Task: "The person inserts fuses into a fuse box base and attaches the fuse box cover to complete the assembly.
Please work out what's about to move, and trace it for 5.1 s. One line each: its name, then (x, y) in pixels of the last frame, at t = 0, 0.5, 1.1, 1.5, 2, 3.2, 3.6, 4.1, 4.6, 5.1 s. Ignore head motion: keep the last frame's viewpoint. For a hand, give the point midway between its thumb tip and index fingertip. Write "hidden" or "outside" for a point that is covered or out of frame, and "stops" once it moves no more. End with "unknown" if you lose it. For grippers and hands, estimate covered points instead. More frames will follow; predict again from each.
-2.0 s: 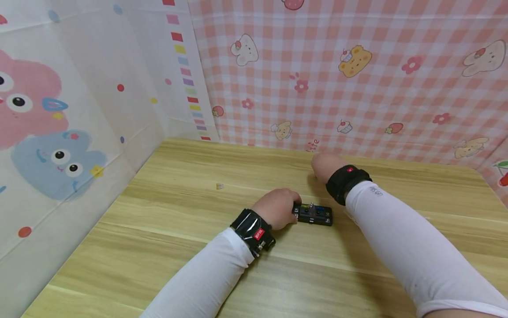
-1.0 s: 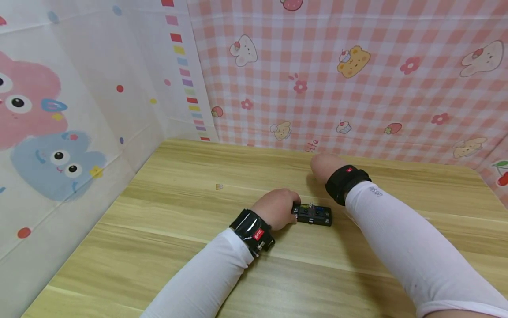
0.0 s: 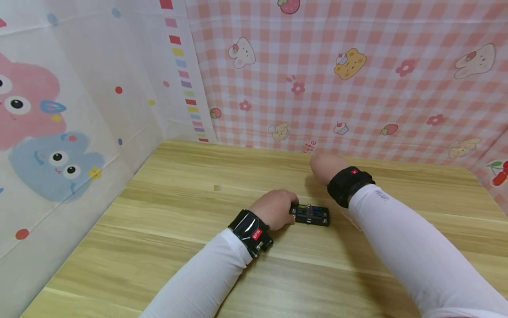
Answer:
red blade fuse: hidden hidden (315, 174) (315, 179) (314, 186) (301, 210) (301, 210) hidden hidden hidden
right hand: (313, 170) (314, 170) (314, 175) (314, 178) (311, 185) (298, 208) stops

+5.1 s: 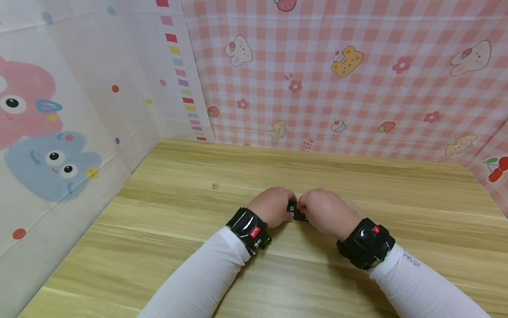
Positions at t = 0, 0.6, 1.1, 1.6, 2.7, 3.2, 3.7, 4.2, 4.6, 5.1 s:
right hand: (296, 209) (296, 209) (296, 209) (296, 209) (297, 209) (299, 210) (298, 209) (318, 202) (317, 212) (319, 217)

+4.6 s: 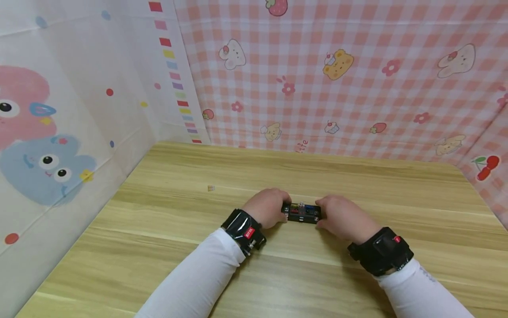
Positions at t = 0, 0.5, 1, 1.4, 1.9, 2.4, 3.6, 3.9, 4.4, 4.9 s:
tan blade fuse: (210, 188) (210, 188) (210, 188) (210, 188) (210, 188) hidden hidden (221, 184) (245, 186) (264, 193)
left hand: (286, 209) (286, 209) (278, 205) (234, 183) (214, 182) (212, 189) (217, 183) (221, 180) (244, 181) (263, 187)

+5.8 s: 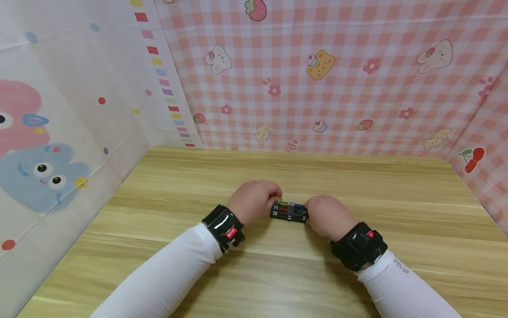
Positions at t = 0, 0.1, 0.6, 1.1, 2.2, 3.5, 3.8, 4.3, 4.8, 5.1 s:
tan blade fuse: (280, 201) (282, 200) (291, 206) (296, 209) hidden hidden hidden hidden hidden hidden
left hand: (278, 197) (280, 197) (288, 202) (293, 205) stops

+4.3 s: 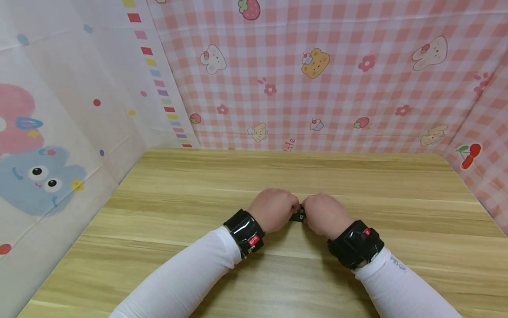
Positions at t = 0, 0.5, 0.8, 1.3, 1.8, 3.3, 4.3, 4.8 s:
left hand: (293, 208) (292, 208) (292, 208) (292, 208) (290, 209) (269, 203) (272, 208) (272, 208)
right hand: (303, 215) (303, 215) (303, 215) (304, 215) (304, 214) (302, 216) (302, 217) (306, 202)

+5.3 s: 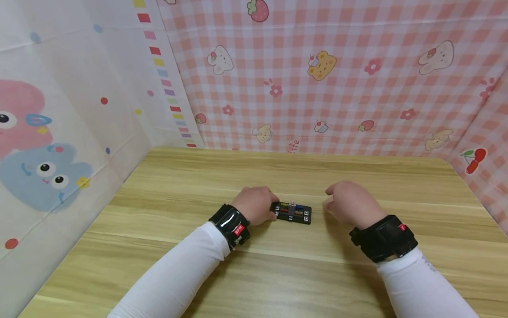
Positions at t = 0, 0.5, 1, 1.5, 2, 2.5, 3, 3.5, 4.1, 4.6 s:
clear plastic fuse box cover: (329, 205) (329, 205) (332, 206) (331, 205) (330, 202) (323, 197) (310, 196) (299, 198) (294, 200) (291, 203)
right hand: (322, 197) (327, 198) (330, 207) (331, 208) (331, 199) (321, 194) (308, 194) (296, 197) (291, 199) (289, 202)

